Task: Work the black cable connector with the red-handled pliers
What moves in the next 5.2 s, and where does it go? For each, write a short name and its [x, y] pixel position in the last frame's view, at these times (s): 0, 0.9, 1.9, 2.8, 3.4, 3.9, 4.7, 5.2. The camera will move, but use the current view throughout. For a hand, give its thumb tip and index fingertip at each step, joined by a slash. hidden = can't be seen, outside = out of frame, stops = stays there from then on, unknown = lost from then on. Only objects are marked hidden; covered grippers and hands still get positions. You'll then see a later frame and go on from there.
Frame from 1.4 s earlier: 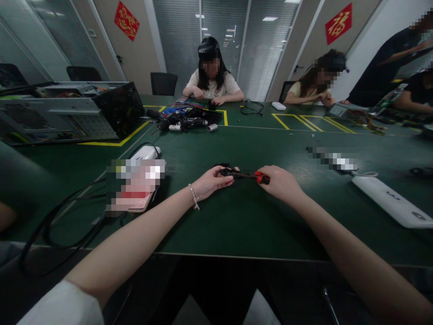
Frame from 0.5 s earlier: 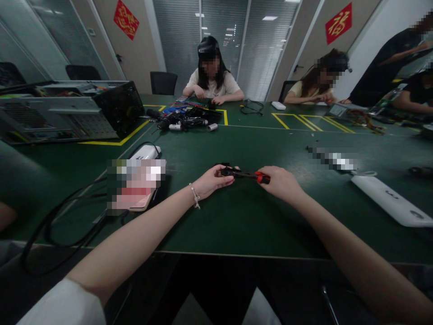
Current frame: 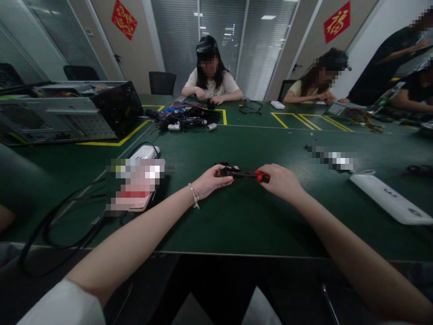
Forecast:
red-and-black-handled hand tool: [259, 176] [260, 176] [261, 176] [260, 176] [262, 174] [267, 178] [268, 174] [259, 174]
right hand: [262, 179]/[258, 176] [262, 180]/[258, 176] [263, 180]/[258, 175] [262, 180]/[258, 177] [263, 178]/[260, 175] [271, 182]/[265, 177] [272, 178]/[267, 173] [259, 179]/[256, 175]

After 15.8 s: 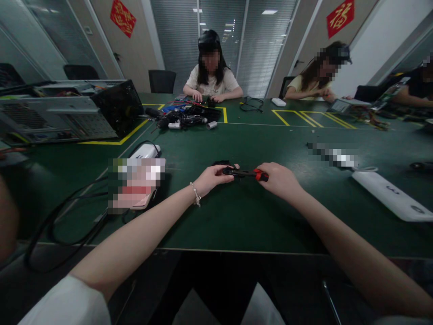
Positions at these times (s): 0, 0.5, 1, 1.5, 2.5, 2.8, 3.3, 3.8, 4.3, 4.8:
left hand: [233, 180]/[235, 169] [233, 180]/[236, 168] [233, 180]/[236, 168] [232, 179]/[235, 169] [232, 179]/[235, 169] [232, 179]/[235, 168] [232, 179]/[236, 169] [232, 179]/[235, 169] [234, 181]/[237, 169] [228, 169]/[235, 168]

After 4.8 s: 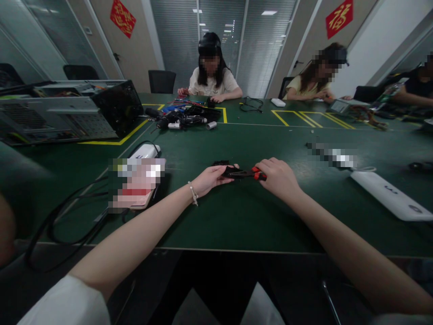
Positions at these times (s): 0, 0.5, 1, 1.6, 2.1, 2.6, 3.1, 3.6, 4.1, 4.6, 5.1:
left hand: [227, 168]/[235, 168] [228, 169]/[233, 165] [229, 182]/[232, 167] stops

